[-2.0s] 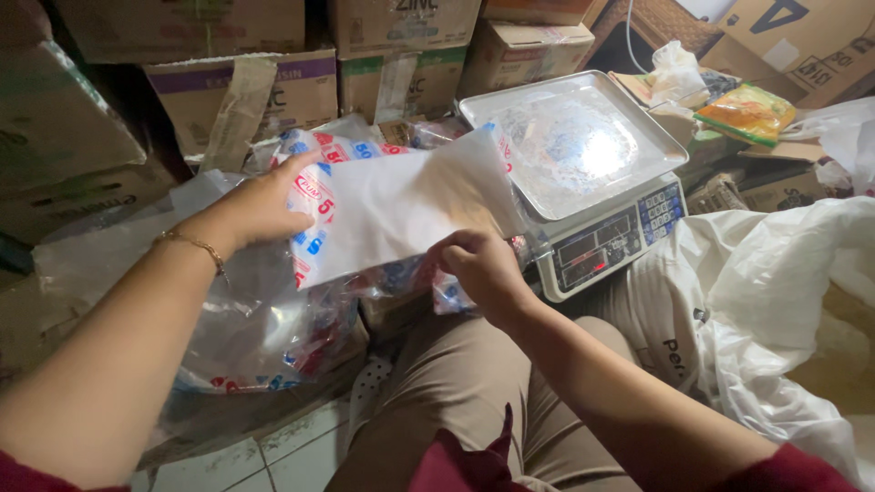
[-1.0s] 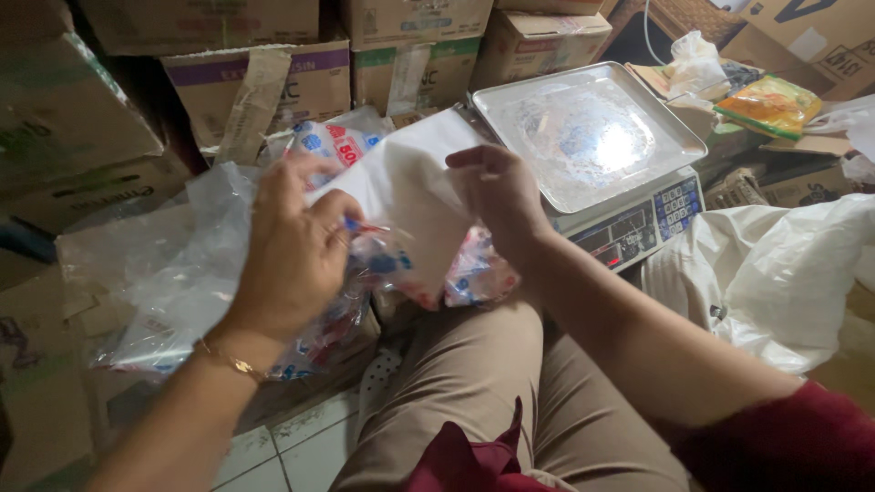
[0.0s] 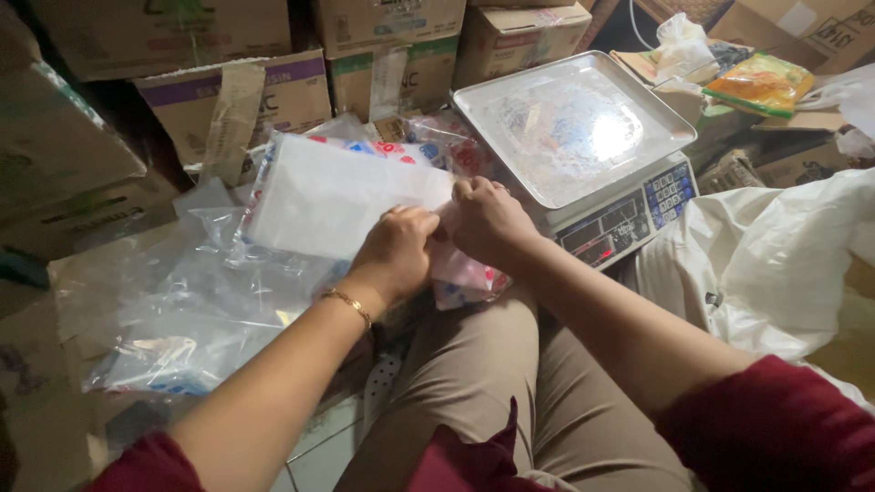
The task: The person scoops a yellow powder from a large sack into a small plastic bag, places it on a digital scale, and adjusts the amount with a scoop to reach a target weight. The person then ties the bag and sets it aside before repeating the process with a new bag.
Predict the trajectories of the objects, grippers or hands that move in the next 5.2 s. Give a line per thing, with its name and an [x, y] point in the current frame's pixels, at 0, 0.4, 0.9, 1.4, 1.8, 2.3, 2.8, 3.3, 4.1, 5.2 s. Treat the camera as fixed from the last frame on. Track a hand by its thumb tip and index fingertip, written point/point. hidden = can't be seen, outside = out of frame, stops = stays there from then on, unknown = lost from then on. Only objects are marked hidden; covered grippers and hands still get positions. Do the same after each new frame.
pack of clear plastic bags with red and blue printed wrapper: [362, 208] [358, 208] [365, 213] [380, 216] [375, 219] [377, 220] [375, 221] [379, 221] [372, 224] [348, 219]
left hand: [431, 240]/[435, 237] [435, 241]/[438, 238] [441, 250]/[449, 228] [480, 254]/[474, 235] [505, 235]/[493, 234] [524, 228]/[509, 249] [523, 229]/[517, 247] [528, 227]/[518, 244] [503, 216]/[492, 212] [453, 209]/[450, 195]
right hand: [452, 228]/[462, 199] [459, 214]/[466, 201] [502, 177]/[510, 175] [555, 217]/[552, 217] [559, 233]/[553, 226] [527, 251]/[537, 256] [522, 263]/[532, 260] [528, 264]/[532, 249] [514, 234]/[509, 234] [476, 225]/[478, 221]

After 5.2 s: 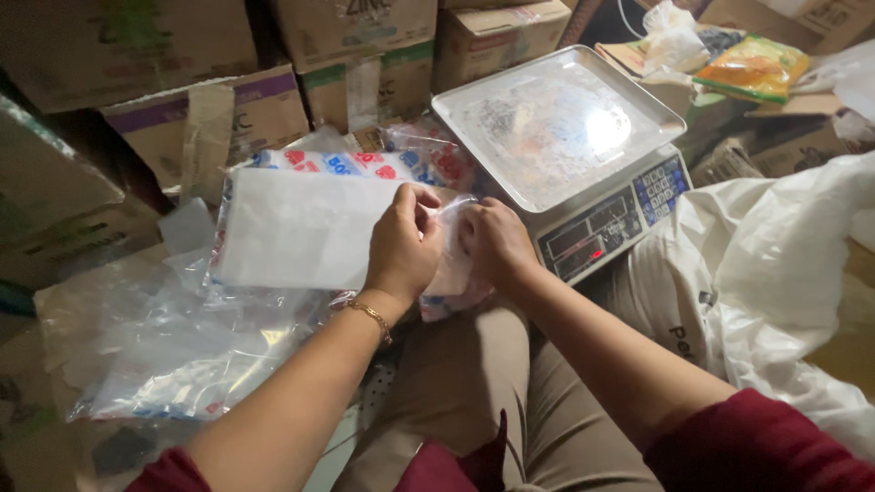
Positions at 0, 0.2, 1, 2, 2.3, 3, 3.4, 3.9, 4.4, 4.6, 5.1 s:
pack of clear plastic bags with red and blue printed wrapper: [335, 232] [334, 233] [331, 235] [345, 245] [366, 244] stops
small clear plastic bag: hidden hidden hidden [553, 216] [580, 243] [725, 309] [718, 336] [739, 302] [724, 320] [724, 341] [728, 351]
left hand: [433, 217]/[428, 203] [437, 218]/[432, 203] [441, 213]/[441, 190] [534, 242]/[519, 248] [645, 350]/[628, 348] [786, 264]/[722, 251] [751, 243]/[723, 249] [716, 270]/[762, 263] [707, 281]/[719, 273] [709, 290]/[727, 297] [736, 318]/[773, 327]
right hand: [462, 230]/[465, 226] [458, 226]/[468, 223] [443, 231]/[444, 224] [601, 200]/[601, 166] [666, 221]/[660, 187] [770, 266]/[763, 279] [837, 292]/[838, 279] [777, 304]/[775, 256] [808, 331]/[775, 301] outside/[863, 308] [748, 319]/[710, 294]

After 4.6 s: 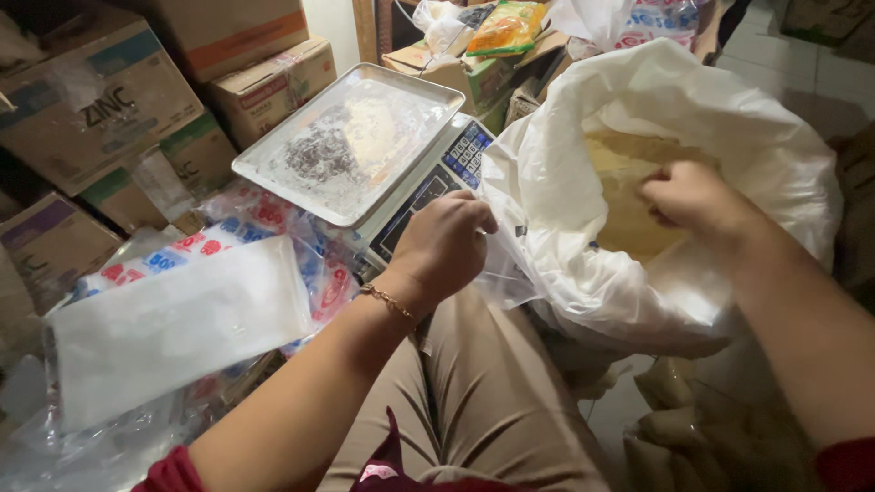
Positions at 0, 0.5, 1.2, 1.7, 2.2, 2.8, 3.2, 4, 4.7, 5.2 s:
small clear plastic bag: [503, 267] [512, 273] [498, 277] [497, 283] [497, 284] [482, 242] [471, 241] [490, 216] [476, 216] [471, 218]
translucent plastic scoop: hidden [632, 182] [591, 182] [665, 173] [622, 225] [605, 222] [596, 211] [634, 156] [561, 132] [626, 113]
left hand: [473, 231]/[491, 231] [504, 244]/[535, 238] [501, 262]/[532, 249] [495, 268]/[522, 258] [496, 267]/[523, 256] [469, 203]/[480, 205] [447, 202]/[468, 191] [504, 145]/[527, 145] [505, 153]/[517, 135] [492, 150]/[503, 121]
right hand: [628, 190]/[619, 189] [534, 238]/[504, 230] [590, 201]/[615, 150] [670, 198]/[705, 148] [611, 231]/[640, 232] [610, 223]/[626, 218] [586, 234]/[621, 204] [681, 196]/[656, 162] [573, 144]/[609, 69] [657, 122]/[679, 63]

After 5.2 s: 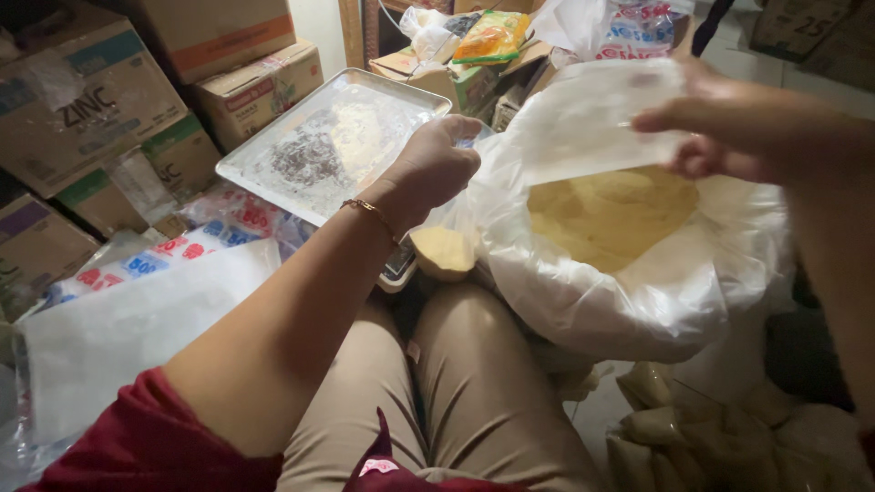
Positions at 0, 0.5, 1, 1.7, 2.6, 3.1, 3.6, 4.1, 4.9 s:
translucent plastic scoop: [602, 123] [601, 204] [585, 206] [572, 183] [563, 174] [524, 138] [637, 141] [582, 204] [579, 179]
left hand: [471, 159]/[482, 130] [468, 177]/[477, 149] [468, 180]/[473, 148] [472, 167]/[484, 132] [491, 164]/[506, 138] [479, 157]/[490, 137] [469, 162]/[480, 129] stops
right hand: [629, 133]/[651, 74] [612, 235]/[641, 191] [594, 218]/[592, 216] [580, 215]/[573, 201] [613, 203]/[622, 149] [542, 148]/[555, 70] [662, 164]/[696, 117] [592, 222]/[625, 194] [585, 226]/[578, 210]

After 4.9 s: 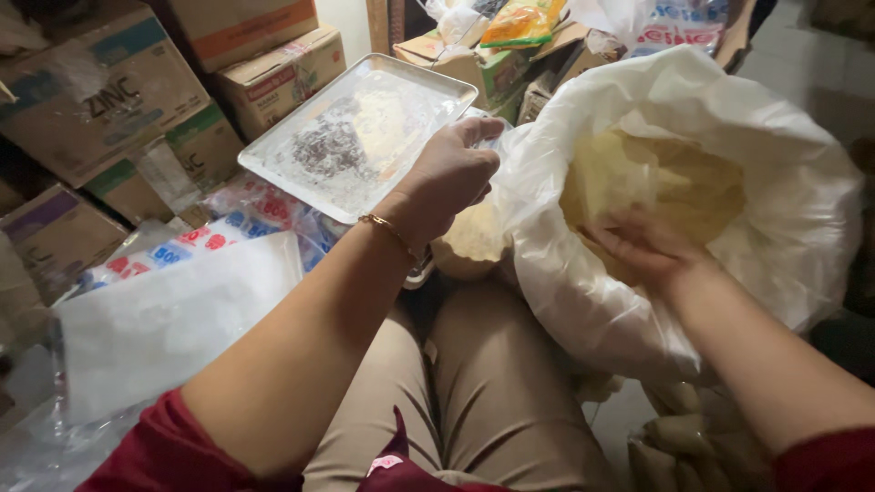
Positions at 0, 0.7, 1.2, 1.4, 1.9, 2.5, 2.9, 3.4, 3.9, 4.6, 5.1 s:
translucent plastic scoop: [611, 178] [587, 159] [542, 133] [602, 111] [624, 212] [609, 198] [645, 187] [613, 160] [556, 132] [682, 200] hidden
right hand: [615, 228]/[608, 210] [636, 203]/[636, 136] [571, 141]/[586, 57] [648, 119]/[677, 46] [639, 236]/[668, 211] [608, 215]/[604, 228] [674, 223]/[651, 214] [675, 189]/[696, 125] [589, 148]/[608, 53] [682, 210]/[732, 152] [501, 217]/[511, 216]

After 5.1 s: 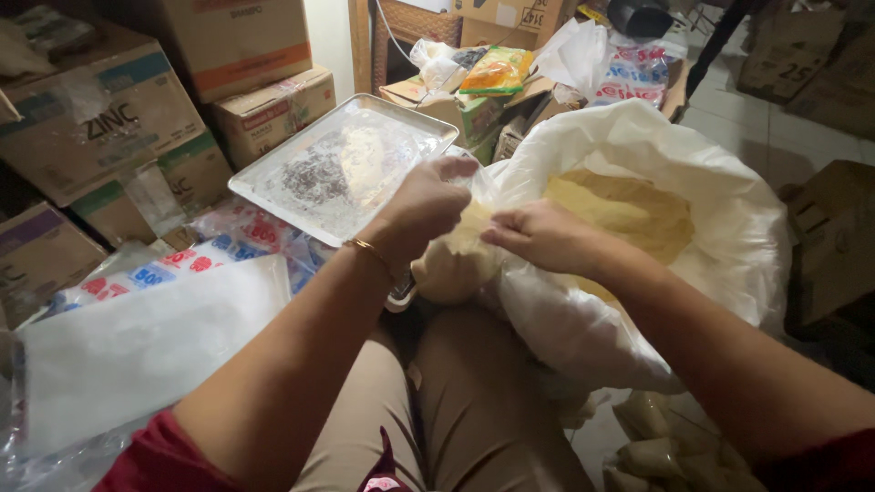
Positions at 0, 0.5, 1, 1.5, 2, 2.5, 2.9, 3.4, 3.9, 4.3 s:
small clear plastic bag: [458, 246] [468, 245] [483, 261] [494, 280] [496, 221] [432, 179] [442, 212] [448, 207] [348, 150] [319, 146]
left hand: [463, 195]/[477, 165] [443, 130]/[469, 100] [465, 181]/[482, 150] [522, 185]/[551, 182] [434, 252]/[458, 284] [344, 217]/[397, 200] [351, 234]/[383, 236] [377, 243]/[450, 240] [297, 178]/[283, 151] [305, 188]/[258, 131]
right hand: [480, 234]/[489, 235] [486, 173]/[488, 192] [527, 205]/[530, 211] [519, 252]/[521, 246] [509, 58]/[517, 93] outside/[528, 38] [467, 42]/[492, 107] [462, 38]/[490, 101] [439, 23]/[442, 64] [392, 77]/[392, 104]

